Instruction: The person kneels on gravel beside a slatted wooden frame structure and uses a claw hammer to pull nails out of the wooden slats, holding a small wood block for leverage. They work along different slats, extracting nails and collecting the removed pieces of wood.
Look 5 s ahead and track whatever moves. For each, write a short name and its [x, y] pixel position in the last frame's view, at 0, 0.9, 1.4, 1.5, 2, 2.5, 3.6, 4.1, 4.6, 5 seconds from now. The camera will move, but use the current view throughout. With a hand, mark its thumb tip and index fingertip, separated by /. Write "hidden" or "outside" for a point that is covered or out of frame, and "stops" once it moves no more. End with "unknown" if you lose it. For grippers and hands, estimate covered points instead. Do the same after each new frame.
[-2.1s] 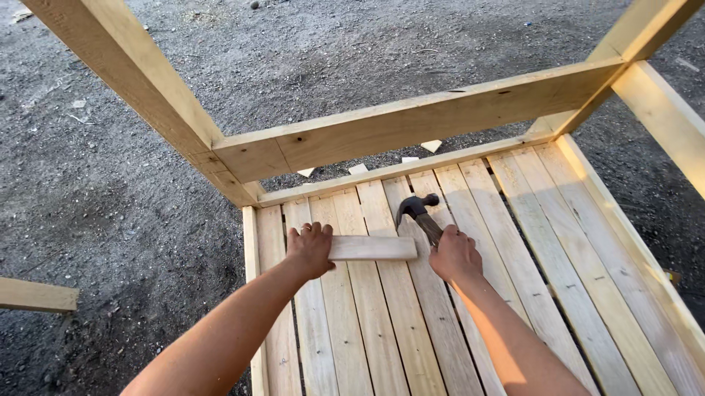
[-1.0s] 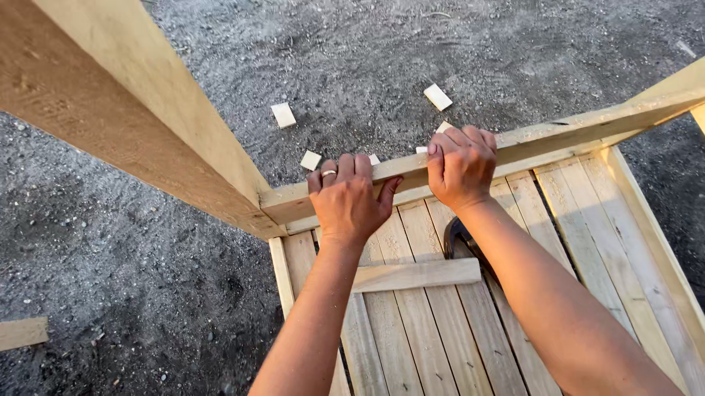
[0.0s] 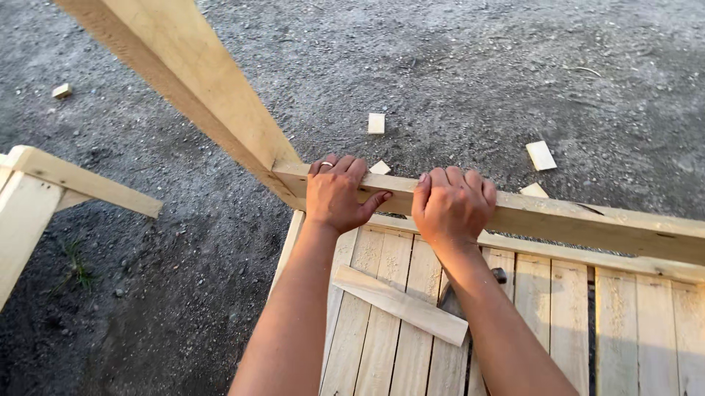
claw hammer with wooden handle: [463, 295] [463, 295] [463, 295] [463, 295] [463, 295] [463, 295] [463, 295] [463, 295] [500, 337] [475, 351]
tapered wooden wedge block: [399, 305] [399, 305] [410, 308] [413, 309] [401, 273] [386, 253] [429, 301] [409, 300] [402, 268] [406, 266]
left hand: [391, 194]/[361, 178] [359, 222]/[383, 209] [351, 292]/[375, 265] [354, 294]/[374, 268] [314, 262]/[318, 255] [302, 263]/[301, 253] [405, 305]/[381, 260] [409, 278]/[400, 262] [399, 267]/[395, 253] [401, 266]/[399, 253]
right hand: [425, 175]/[432, 186] [443, 178]/[454, 178] [415, 334]/[422, 301] [415, 332]/[419, 294] [423, 286]/[400, 253] [399, 264]/[391, 251] [403, 296]/[400, 258] [486, 287]/[490, 267] [502, 348]/[520, 354] [489, 388]/[500, 385]

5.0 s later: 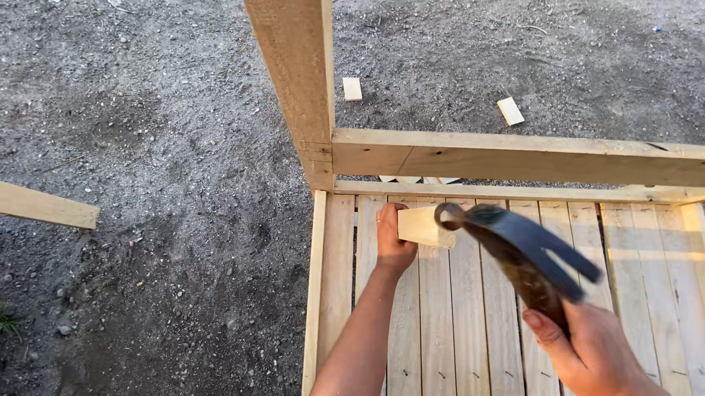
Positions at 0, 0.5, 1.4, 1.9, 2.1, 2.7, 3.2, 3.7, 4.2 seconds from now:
claw hammer with wooden handle: [536, 288] [534, 287] [477, 286] [506, 274] [492, 273] [488, 275] [512, 290] [396, 285] [392, 263]
tapered wooden wedge block: [424, 227] [423, 223] [406, 215] [404, 214] [400, 214] [404, 218] stops
left hand: [412, 228]/[409, 215] [410, 226]/[405, 214] [386, 255]/[366, 227] [391, 239]/[395, 200] [389, 236]/[394, 199] [392, 236]/[395, 199] [383, 265]/[381, 242] [362, 257]/[359, 235] [372, 267]/[359, 242]
right hand: [531, 319]/[535, 315] [527, 311]/[527, 302] [471, 298]/[470, 303] [500, 293]/[504, 295] [490, 297]/[494, 294] [487, 300]/[494, 291] [494, 312]/[491, 293] [391, 303]/[403, 283] [381, 266]/[393, 257]

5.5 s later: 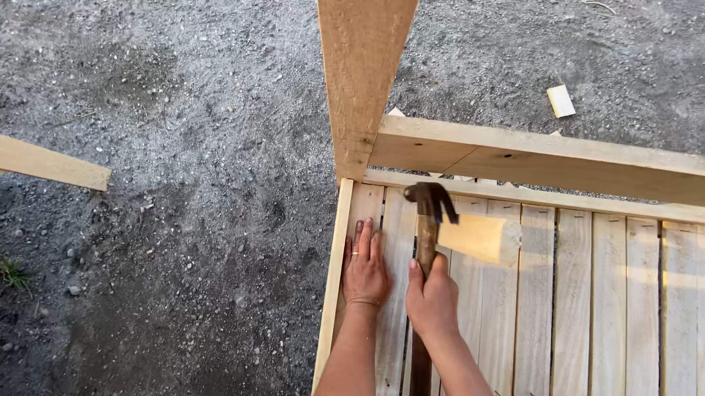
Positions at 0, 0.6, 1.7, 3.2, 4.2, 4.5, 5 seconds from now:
claw hammer with wooden handle: [424, 262] [418, 266] [563, 301] [514, 289] [529, 285] [537, 283] [528, 297]
tapered wooden wedge block: [477, 238] [477, 238] [476, 241] [530, 301] [537, 346] [567, 388] [538, 386]
left hand: [381, 253]/[378, 230] [371, 253]/[367, 224] [424, 213]/[422, 188] [430, 256]/[437, 238] [428, 284]/[435, 264] [439, 299]/[447, 288] [439, 311]/[445, 302]
right hand: [413, 260]/[425, 264] [408, 259]/[423, 264] [546, 309]/[546, 287] [487, 264]/[493, 274] [508, 273]/[514, 283] [513, 270]/[518, 278] [502, 287]/[515, 297]

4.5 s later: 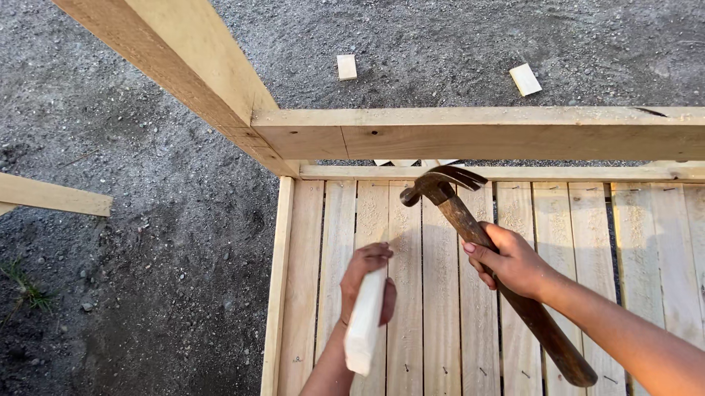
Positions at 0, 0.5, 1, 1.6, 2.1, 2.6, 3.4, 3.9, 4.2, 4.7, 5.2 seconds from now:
claw hammer with wooden handle: [490, 255] [483, 270] [494, 258] [500, 264] [504, 264] [507, 264] [494, 251] [493, 256] [481, 259] [455, 272] [500, 263]
tapered wooden wedge block: [367, 310] [378, 322] [393, 319] [386, 311] [374, 320] [369, 323] [329, 316] [335, 315] [338, 308] [348, 314] [346, 310]
left hand: [385, 278]/[387, 265] [391, 291]/[391, 280] [398, 293]/[398, 285] [398, 287]/[393, 269] [389, 291]/[389, 276] [386, 295]/[386, 279] [350, 277]/[345, 265] [353, 283]/[351, 269] [357, 278]/[355, 264] [359, 289]/[359, 269] [357, 285]/[356, 269]
right hand: [465, 245]/[473, 253] [456, 263]/[471, 272] [478, 255]/[490, 267] [479, 262]/[490, 256] [480, 260]/[495, 260] [480, 260]/[495, 264] [467, 248]/[486, 256] [468, 253]/[486, 258] [453, 258]/[470, 259] [430, 272]/[442, 280] [474, 263]/[495, 272]

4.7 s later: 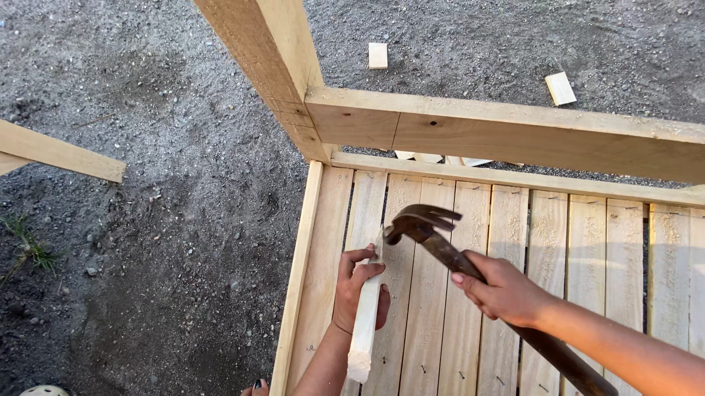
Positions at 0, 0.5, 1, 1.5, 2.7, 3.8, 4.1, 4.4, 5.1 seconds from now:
claw hammer with wooden handle: [479, 280] [523, 275] [466, 262] [450, 262] [431, 252] [486, 284] [513, 266] [505, 274] [541, 275]
tapered wooden wedge block: [367, 311] [367, 307] [376, 292] [377, 293] [369, 277] [378, 300] [387, 301] [398, 311] [397, 310]
left hand: [378, 286]/[381, 267] [379, 283]/[381, 267] [381, 268]/[387, 253] [383, 270]/[388, 256] [381, 264]/[384, 244] [406, 270]/[404, 257] [410, 275]/[412, 259] [417, 276]/[416, 263] [413, 280]/[415, 266]
right hand: [453, 278]/[464, 287] [496, 273]/[517, 284] [448, 251]/[462, 255] [436, 257]/[448, 258] [418, 235]/[433, 242] [472, 269]/[486, 278] [493, 251]/[511, 265] [467, 254]/[489, 265] [519, 257]/[530, 271]

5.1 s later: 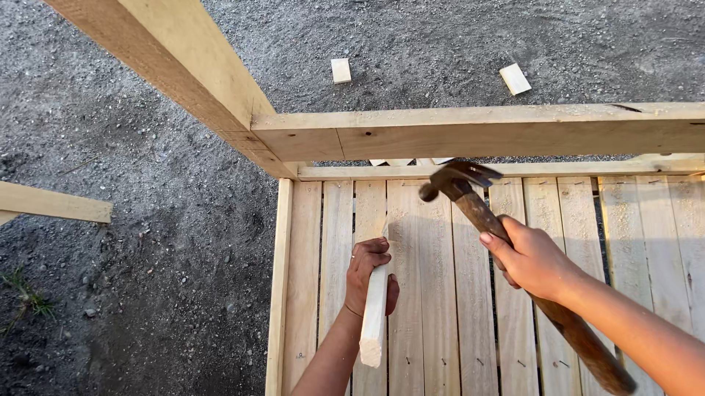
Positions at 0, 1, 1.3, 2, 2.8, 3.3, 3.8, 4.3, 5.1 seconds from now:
claw hammer with wooden handle: [504, 251] [505, 252] [470, 279] [479, 274] [467, 266] [456, 265] [449, 263] [464, 243] [465, 257]
tapered wooden wedge block: [376, 303] [387, 302] [386, 312] [391, 310] [389, 320] [388, 322] [384, 316] [385, 313] [385, 297]
left hand: [389, 273]/[387, 259] [396, 278]/[392, 264] [399, 282]/[395, 267] [399, 284]/[398, 269] [399, 291]/[395, 278] [399, 292]/[395, 278] [394, 287]/[392, 272] [393, 283]/[391, 268] [393, 275]/[393, 257]
right hand: [482, 237]/[495, 248] [479, 237]/[494, 252] [445, 270]/[463, 280] [463, 261]/[478, 268] [452, 251]/[459, 262] [447, 231]/[439, 242] [449, 229]/[438, 241] [446, 240]/[458, 233] [449, 248]/[465, 252]

